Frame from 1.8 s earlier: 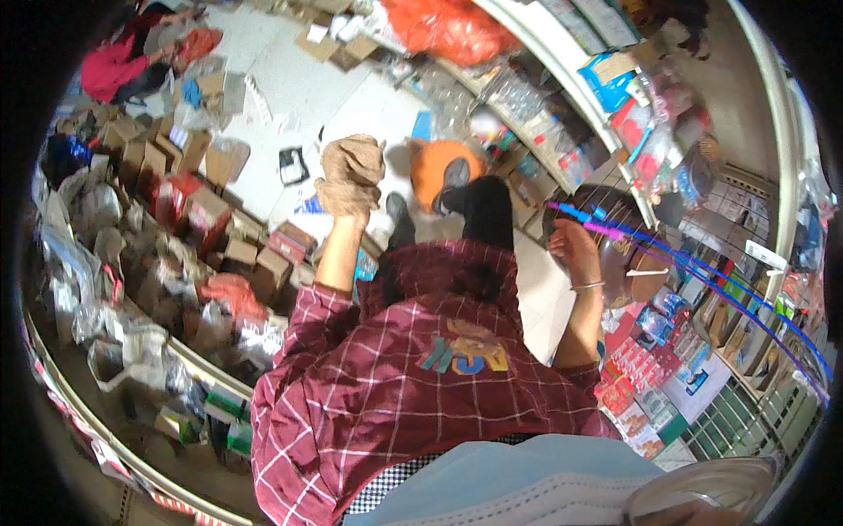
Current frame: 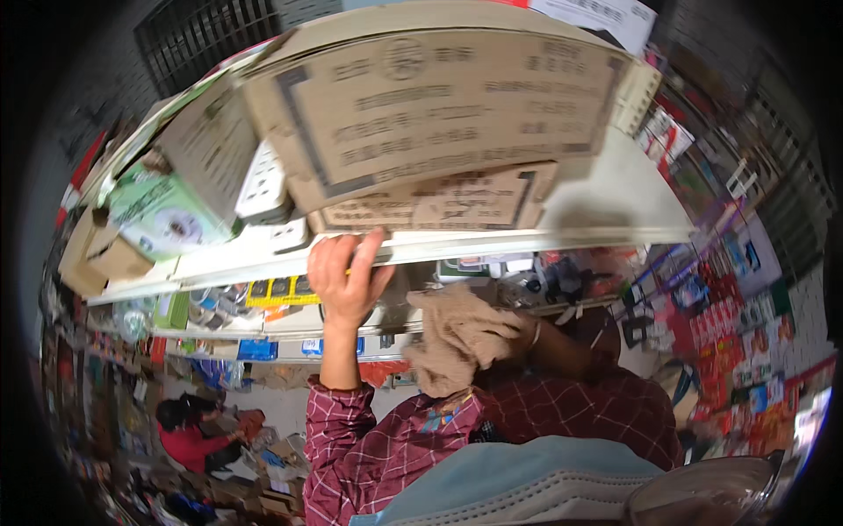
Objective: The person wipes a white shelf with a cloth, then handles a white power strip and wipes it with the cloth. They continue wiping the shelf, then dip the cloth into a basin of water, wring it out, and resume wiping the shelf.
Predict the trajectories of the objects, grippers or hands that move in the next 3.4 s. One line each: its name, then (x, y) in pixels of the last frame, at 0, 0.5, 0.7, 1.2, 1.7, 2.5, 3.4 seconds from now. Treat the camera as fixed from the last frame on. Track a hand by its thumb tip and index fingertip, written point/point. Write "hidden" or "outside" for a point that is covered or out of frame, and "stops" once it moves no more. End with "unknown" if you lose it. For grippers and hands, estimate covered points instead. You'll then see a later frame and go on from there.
brown cloth: (457, 338) (664, 170) (566, 152) (577, 130) (551, 181) (601, 164) (586, 173)
left hand: (392, 258)/(377, 232) (375, 261)/(359, 235) (361, 268)/(346, 242) (353, 264)/(347, 244) (365, 252)/(349, 242) (383, 244)/(372, 227) (368, 236)/(370, 224)
right hand: (486, 318)/(453, 313) (702, 147)/(687, 130) (561, 145)/(550, 137) (573, 139)/(569, 127) (557, 197)/(554, 189) (610, 174)/(600, 159) (615, 202)/(597, 189)

